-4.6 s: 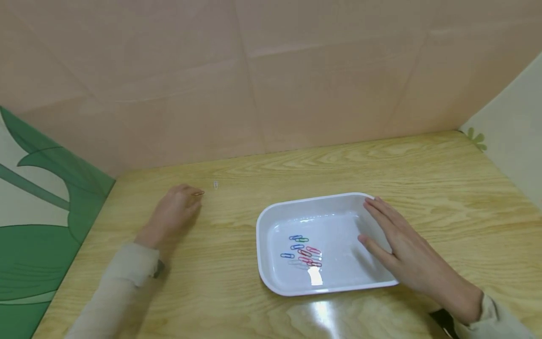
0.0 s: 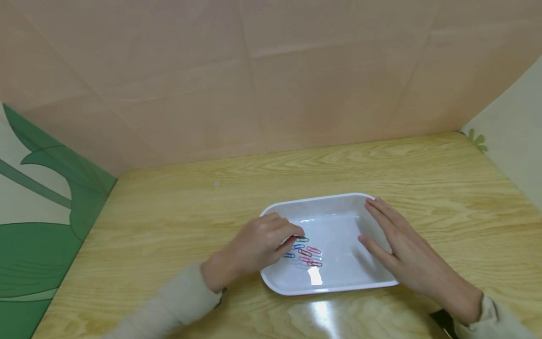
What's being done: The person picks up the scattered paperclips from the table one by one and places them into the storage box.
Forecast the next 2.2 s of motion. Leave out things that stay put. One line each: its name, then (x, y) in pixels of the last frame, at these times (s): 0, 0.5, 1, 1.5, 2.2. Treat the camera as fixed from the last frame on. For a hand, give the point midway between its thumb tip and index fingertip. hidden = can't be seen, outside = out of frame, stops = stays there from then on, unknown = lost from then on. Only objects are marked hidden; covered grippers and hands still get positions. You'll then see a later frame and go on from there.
red paperclip: (299, 236) (307, 246) (304, 251) stops
left hand: (309, 240) (317, 249) (315, 255) (314, 245) (283, 208)

